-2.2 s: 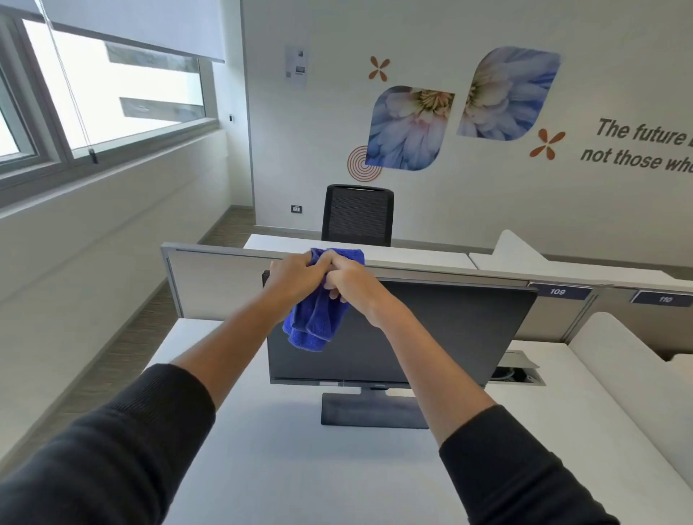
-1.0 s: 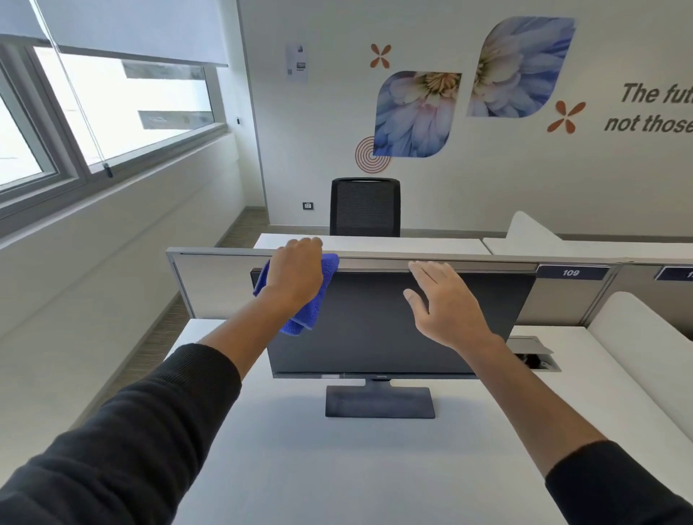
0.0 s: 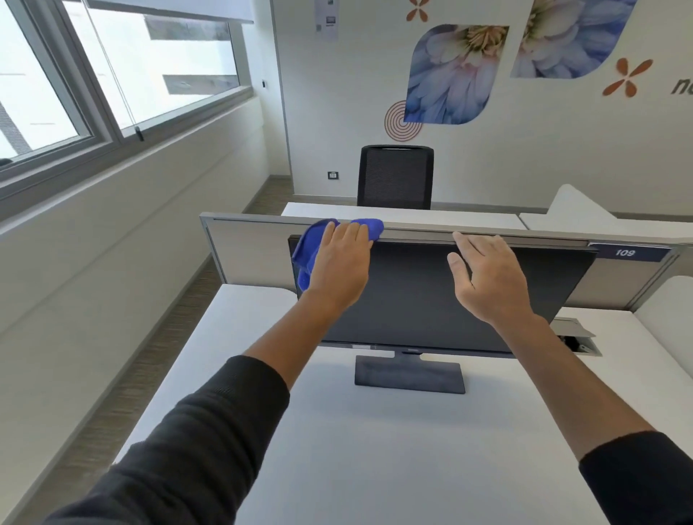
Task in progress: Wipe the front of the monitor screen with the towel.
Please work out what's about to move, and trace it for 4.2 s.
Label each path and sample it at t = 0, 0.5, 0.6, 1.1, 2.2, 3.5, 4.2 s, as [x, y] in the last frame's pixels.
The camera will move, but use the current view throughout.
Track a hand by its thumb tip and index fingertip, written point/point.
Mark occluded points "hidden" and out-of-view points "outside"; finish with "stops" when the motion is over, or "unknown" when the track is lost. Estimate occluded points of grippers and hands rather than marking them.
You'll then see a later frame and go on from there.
blue towel: [322, 247] [303, 304] [308, 325] [299, 294] [303, 332] [386, 368] [310, 356]
left hand: [360, 246]/[361, 241] [287, 285]/[296, 295] [292, 305]/[302, 313] [284, 282]/[295, 289] [291, 324]/[299, 329] [369, 356]/[380, 353] [293, 348]/[303, 348]

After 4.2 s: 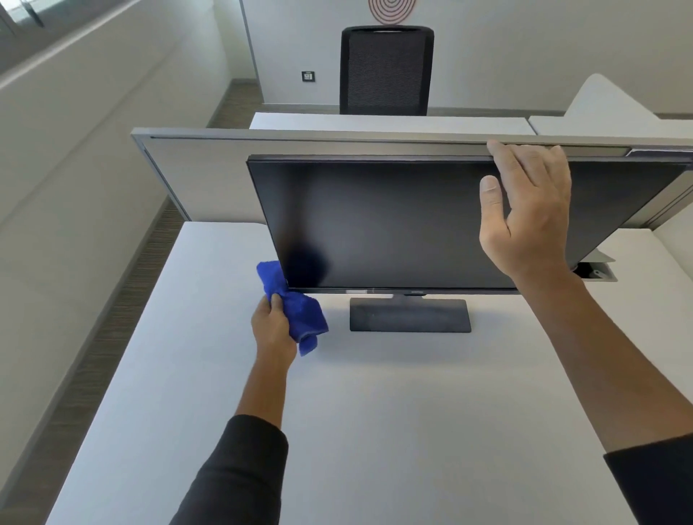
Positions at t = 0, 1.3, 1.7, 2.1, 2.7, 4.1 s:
blue towel: [297, 306] [243, 167] [420, 162] [233, 167] [412, 168] [565, 166]
left hand: [276, 299]/[288, 298] [294, 184]/[305, 143] [428, 195]/[461, 137] [252, 211]/[264, 137] [458, 181]/[469, 129] [580, 48]/[614, 106]
right hand: [496, 178]/[499, 148] [489, 181]/[500, 147] [493, 187]/[496, 156] [490, 187]/[502, 147] [493, 192]/[499, 155] [565, 120]/[581, 74]

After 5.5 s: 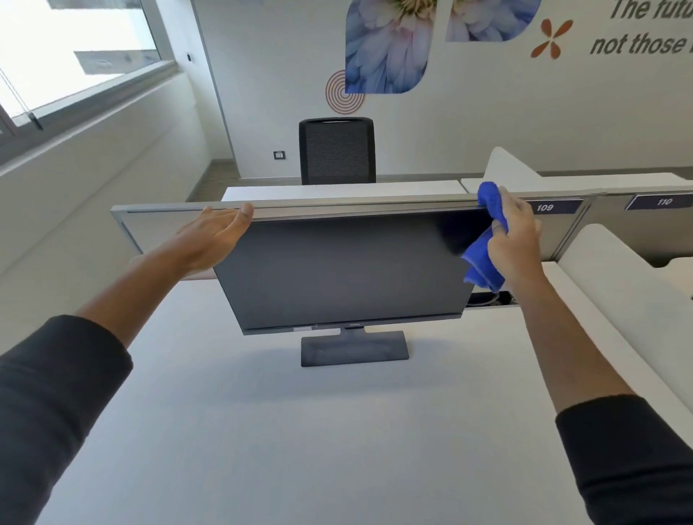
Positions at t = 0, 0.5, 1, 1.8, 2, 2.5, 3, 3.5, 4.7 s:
blue towel: [486, 240] [466, 259] [308, 247] [267, 296] [312, 320] [294, 328] [315, 325] [406, 364] [328, 360]
left hand: [248, 205]/[252, 215] [235, 190]/[252, 210] [226, 181]/[252, 214] [222, 175]/[251, 218] [222, 177]/[251, 216] [229, 182]/[254, 216] [227, 189]/[255, 217] [237, 199]/[257, 217] [243, 207]/[237, 232]
right hand: [502, 229]/[501, 191] [473, 248]/[495, 236] [311, 255]/[300, 241] [269, 324]/[251, 320] [318, 341]/[298, 337] [292, 351]/[273, 339] [327, 343]/[302, 333] [410, 362]/[413, 343] [325, 364]/[321, 334]

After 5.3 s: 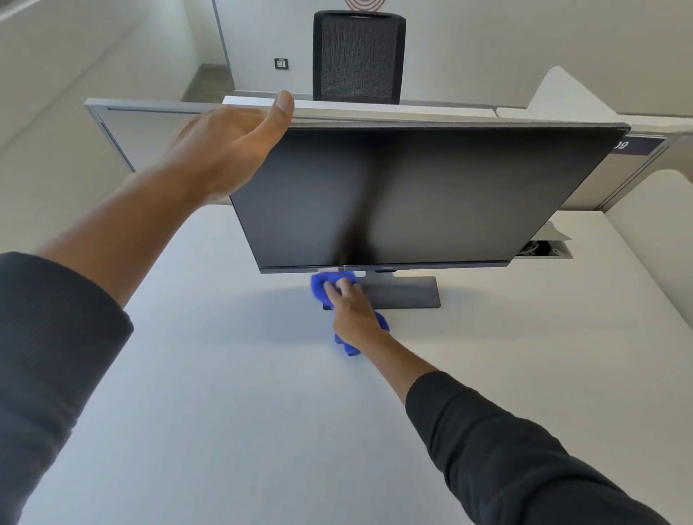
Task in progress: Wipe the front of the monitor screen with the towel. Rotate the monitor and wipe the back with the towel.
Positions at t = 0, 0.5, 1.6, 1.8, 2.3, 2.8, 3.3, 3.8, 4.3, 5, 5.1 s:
blue towel: [344, 306] [391, 303] [384, 318] [405, 316] [416, 318] [387, 304] [471, 357] [506, 431] [606, 513] stops
black BenQ monitor: [403, 199] [403, 199] [403, 199] [403, 199] [403, 199] [403, 199] [403, 199] [403, 199] [402, 213] [405, 211] [411, 212]
left hand: [286, 99]/[268, 139] [286, 98]/[268, 143] [286, 91]/[300, 124] [284, 92]/[302, 126] [285, 91]/[299, 117] [279, 94]/[288, 130] [275, 98]/[293, 131] [290, 100]/[292, 136] [312, 137]/[273, 110] [344, 147]/[274, 106] [350, 138]/[282, 104]
right hand: [345, 314]/[335, 281] [384, 296]/[387, 271] [367, 322]/[363, 298] [384, 318]/[369, 293] [377, 312]/[388, 292] [372, 299]/[373, 274] [440, 330]/[437, 333] [435, 417]/[460, 371] [613, 189]/[621, 169] [647, 177]/[627, 164] [655, 187]/[637, 175]

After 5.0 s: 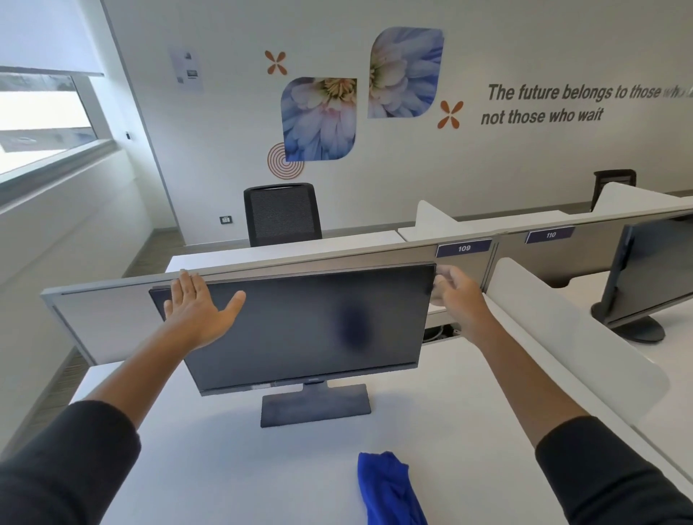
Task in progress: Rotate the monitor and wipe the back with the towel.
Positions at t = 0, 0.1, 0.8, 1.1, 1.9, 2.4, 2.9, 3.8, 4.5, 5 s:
blue towel: [389, 493] [389, 493] [389, 493] [389, 493] [389, 493] [389, 493] [389, 493] [385, 521] [126, 437] [127, 430]
black BenQ monitor: [304, 329] [308, 329] [341, 353] [341, 366] [290, 359] [296, 351] [293, 356] [298, 370] [275, 377] [271, 373]
left hand: [243, 296]/[193, 277] [248, 290]/[200, 275] [319, 277]/[268, 261] [316, 281]/[297, 278] [295, 296]/[322, 291] [293, 291]/[329, 283] [280, 298]/[297, 276] [133, 326]/[148, 346] [94, 304]/[128, 393] [83, 298]/[162, 356]
right hand: [441, 278]/[430, 272] [447, 284]/[435, 279] [452, 370]/[448, 363] [414, 414]/[412, 401] [215, 505]/[194, 430] [158, 474]/[162, 456] [222, 490]/[217, 444] [381, 500]/[370, 473] [194, 400]/[159, 375] [202, 387]/[158, 385]

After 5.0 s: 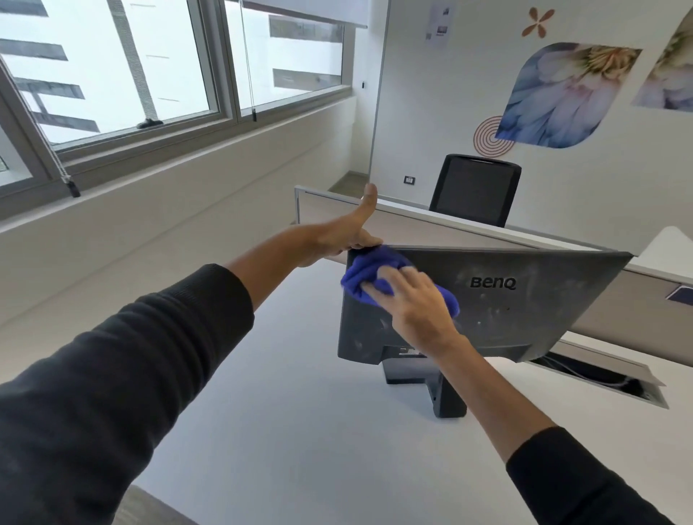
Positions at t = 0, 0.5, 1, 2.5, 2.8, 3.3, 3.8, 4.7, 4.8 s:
blue towel: [388, 279] [404, 272] [377, 336] [389, 347] [376, 340] [396, 258] [397, 280] [410, 275] [436, 265]
black BenQ monitor: [471, 303] [468, 304] [468, 302] [468, 301] [464, 300] [459, 296] [445, 295] stops
left hand: [372, 187]/[383, 254] [381, 190]/[381, 250] [387, 199]/[376, 228] [405, 206]/[378, 243] [404, 206]/[378, 242] [403, 211]/[381, 251] [406, 220]/[375, 244] [410, 241]/[373, 254] [417, 247]/[372, 260]
right hand: [395, 292]/[370, 274] [403, 296]/[381, 275] [377, 351]/[356, 337] [386, 356]/[389, 339] [378, 340]/[396, 331] [401, 272]/[414, 258] [415, 289]/[427, 281] [425, 282]/[440, 270] [447, 272]/[463, 260]

